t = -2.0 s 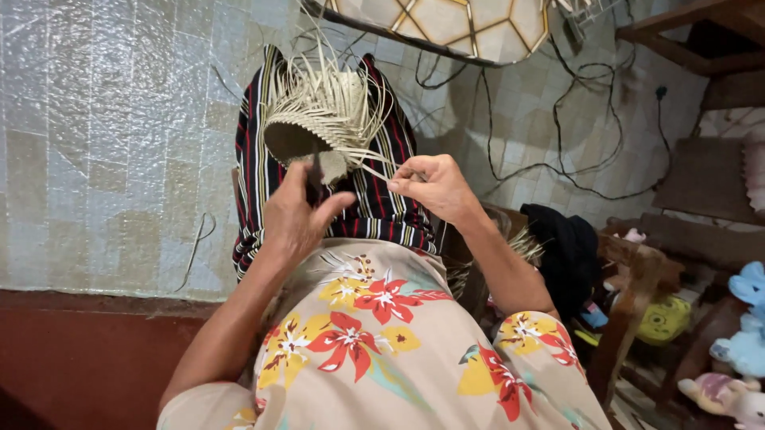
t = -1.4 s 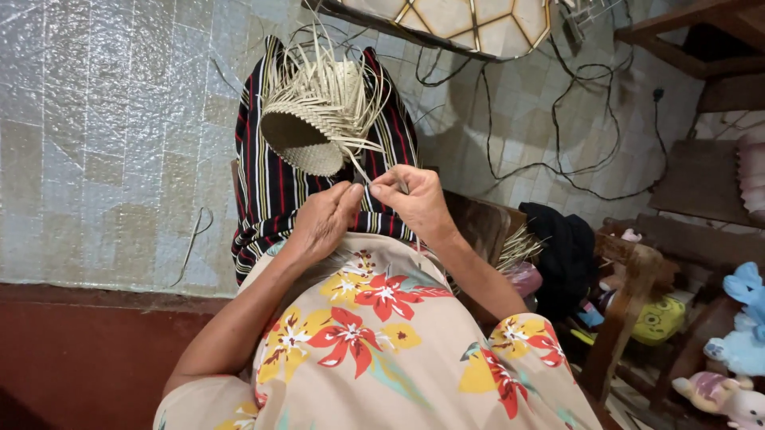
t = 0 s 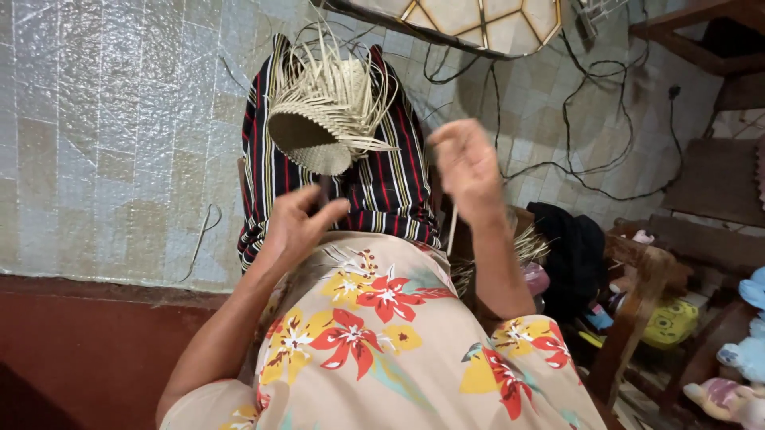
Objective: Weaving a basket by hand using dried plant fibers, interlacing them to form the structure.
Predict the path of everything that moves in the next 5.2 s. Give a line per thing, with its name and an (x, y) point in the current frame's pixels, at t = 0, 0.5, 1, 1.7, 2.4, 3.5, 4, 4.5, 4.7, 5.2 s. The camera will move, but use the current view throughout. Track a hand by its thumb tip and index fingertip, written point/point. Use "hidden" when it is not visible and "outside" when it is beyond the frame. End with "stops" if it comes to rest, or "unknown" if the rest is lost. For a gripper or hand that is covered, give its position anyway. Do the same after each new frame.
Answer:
woven straw basket: (320, 118) (324, 113) (318, 109) (316, 101) (319, 107) (320, 115) (317, 115) (321, 118) (320, 115) (325, 112)
knife with wooden handle: (323, 193) (324, 152) (311, 153) (308, 142) (319, 151) (366, 181) (369, 177) (370, 180) (365, 179) (329, 163)
bunch of trimmed fiber strips: (453, 225) (365, 150) (366, 150) (366, 153) (367, 156) (410, 183) (403, 193) (416, 156) (415, 155) (420, 197)
left hand: (352, 209)/(335, 217) (348, 163)/(341, 150) (332, 159)/(332, 150) (326, 148)/(325, 143) (336, 160)/(336, 154) (369, 190)/(365, 220) (364, 181)/(370, 210) (366, 179)/(365, 216) (365, 185)/(360, 226) (354, 174)/(341, 165)
right hand: (438, 148)/(433, 144) (365, 159)/(359, 150) (344, 161)/(343, 152) (356, 168)/(364, 161) (355, 162)/(356, 155) (385, 193)/(387, 189) (376, 195)/(375, 191) (389, 179)/(376, 178) (410, 160)/(404, 159) (398, 175)/(397, 165)

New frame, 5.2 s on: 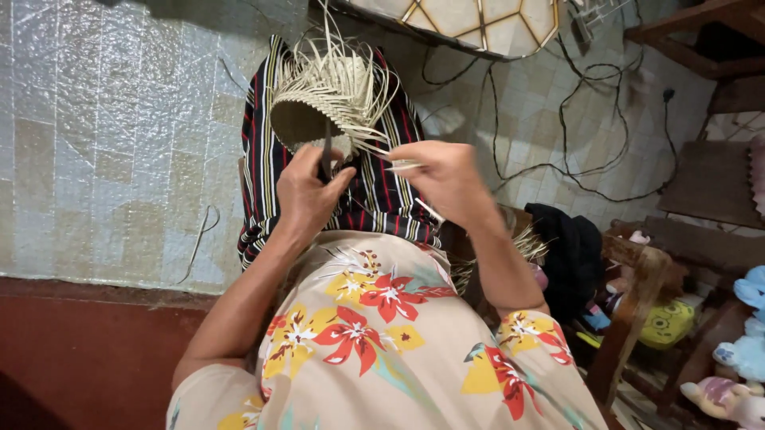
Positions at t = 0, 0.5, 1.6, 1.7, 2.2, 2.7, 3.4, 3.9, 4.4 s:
knife with wooden handle: (326, 159) (327, 146) (372, 167) (367, 165) (363, 164) (340, 178) (313, 145) (335, 176) (355, 167)
bunch of trimmed fiber strips: (418, 191) (405, 207) (402, 179) (402, 181) (382, 185) (451, 198) (365, 144) (405, 161) (396, 174)
left hand: (352, 169)/(338, 161) (350, 156)/(343, 150) (366, 170)/(364, 205) (363, 169)/(363, 203) (360, 166)/(361, 203) (361, 197)/(339, 202) (333, 154)/(330, 151) (342, 189)/(326, 202) (357, 171)/(354, 211)
right hand: (396, 169)/(395, 160) (362, 155)/(359, 146) (378, 183)/(378, 179) (379, 184)/(378, 181) (373, 183)/(368, 178) (450, 124)/(440, 131) (348, 158)/(348, 150) (381, 175)/(382, 169) (372, 182)/(373, 176)

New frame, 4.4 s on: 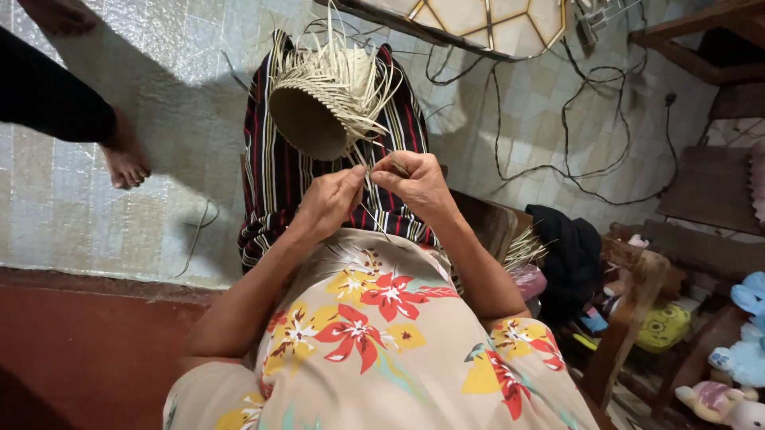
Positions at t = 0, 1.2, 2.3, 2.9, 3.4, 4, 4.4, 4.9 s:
woven straw basket: (322, 100) (322, 101) (310, 100) (303, 97) (310, 94) stops
knife with wooden handle: (356, 162) (312, 157) (285, 151) (270, 144) (281, 140) (350, 176) (357, 163) (357, 162)
bunch of trimmed fiber strips: (397, 171) (470, 166) (362, 191) (367, 195) (373, 195) (392, 191) (388, 192) (386, 186)
left hand: (358, 167)/(354, 208) (341, 166)/(321, 172) (314, 159)/(311, 154) (301, 138)/(298, 146) (312, 152)/(300, 148) (350, 184)/(347, 211) (352, 169)/(357, 198) (353, 165)/(356, 198)
right hand: (373, 178)/(374, 172) (472, 110)/(465, 121) (332, 153)/(332, 155) (341, 183)/(341, 175) (343, 165)/(343, 165) (372, 179)/(376, 174) (364, 179)/(366, 175) (364, 182)/(364, 179)

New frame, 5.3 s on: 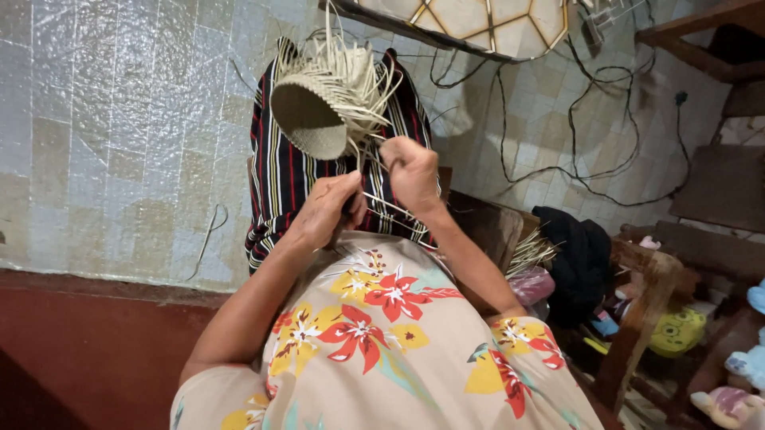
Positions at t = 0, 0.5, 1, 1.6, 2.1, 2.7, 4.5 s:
woven straw basket: (325, 102) (43, 216) (43, 216) (43, 216) (43, 216) (177, 20) (272, 30)
knife with wooden handle: (360, 170) hidden hidden hidden hidden (183, 123) outside
bunch of trimmed fiber strips: (392, 203) (443, 86) outside (387, 59) (384, 79) hidden hidden
left hand: (358, 170)/(353, 208) (209, 209)/(229, 237) (85, 271)/(121, 288) (111, 313)/(133, 329) (109, 314)/(96, 305) (133, 76)/(153, 77) (310, 68)/(291, 57)
right hand: (388, 153)/(382, 149) outside outside (380, 45)/(387, 48) (387, 54)/(412, 21) (410, 75)/(410, 62) outside

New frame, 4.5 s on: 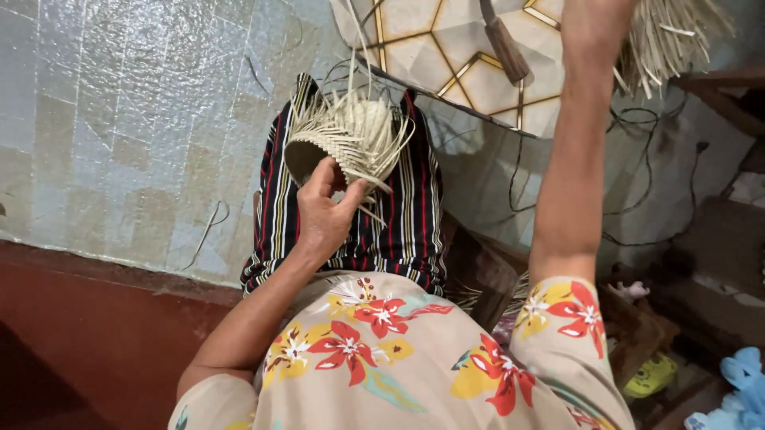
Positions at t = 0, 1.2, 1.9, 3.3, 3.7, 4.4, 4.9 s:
woven straw basket: (341, 141) (333, 189) (350, 183) (339, 188) (339, 184) stops
thin wooden weaving stick: hidden hidden hidden (368, 212) (438, 264) (442, 273) (445, 272)
left hand: (373, 181)/(355, 168) (329, 237)/(330, 229) (326, 230)/(332, 229) (320, 214)/(321, 218) (318, 213)/(318, 214) (325, 212)/(321, 210) (326, 210)/(325, 210)
right hand: (532, 30)/(534, 27) (332, 240)/(341, 218) (374, 209)/(367, 228) (371, 217)/(356, 215) (364, 239)/(346, 228) (365, 236)/(344, 226) (370, 235)/(345, 226)

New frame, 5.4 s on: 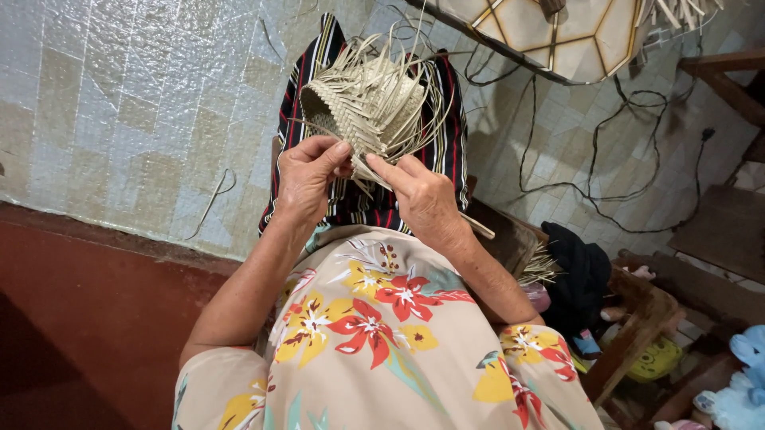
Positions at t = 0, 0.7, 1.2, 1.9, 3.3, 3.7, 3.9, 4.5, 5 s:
woven straw basket: (361, 113) (362, 115) (364, 115) (371, 126) (361, 123) (360, 125) (361, 126) (361, 127) (354, 125)
thin wooden weaving stick: (473, 223) (476, 229) (476, 235) hidden (462, 211) (463, 213) (462, 213) hidden hidden
left hand: (347, 148)/(343, 147) (347, 149)/(342, 146) (353, 156)/(349, 154) (358, 161)/(350, 163) (356, 183)/(358, 177) (355, 175)/(349, 171) (353, 175)/(347, 172) (355, 175)/(348, 172) (317, 161)/(315, 177)
right hand: (393, 177)/(366, 161) (390, 178)/(362, 161) (387, 179)/(363, 166) (387, 183)/(375, 170) (383, 182)/(371, 175) (378, 183)/(371, 174) (379, 184)/(373, 173) (379, 185)/(374, 175) (367, 177)/(359, 166)

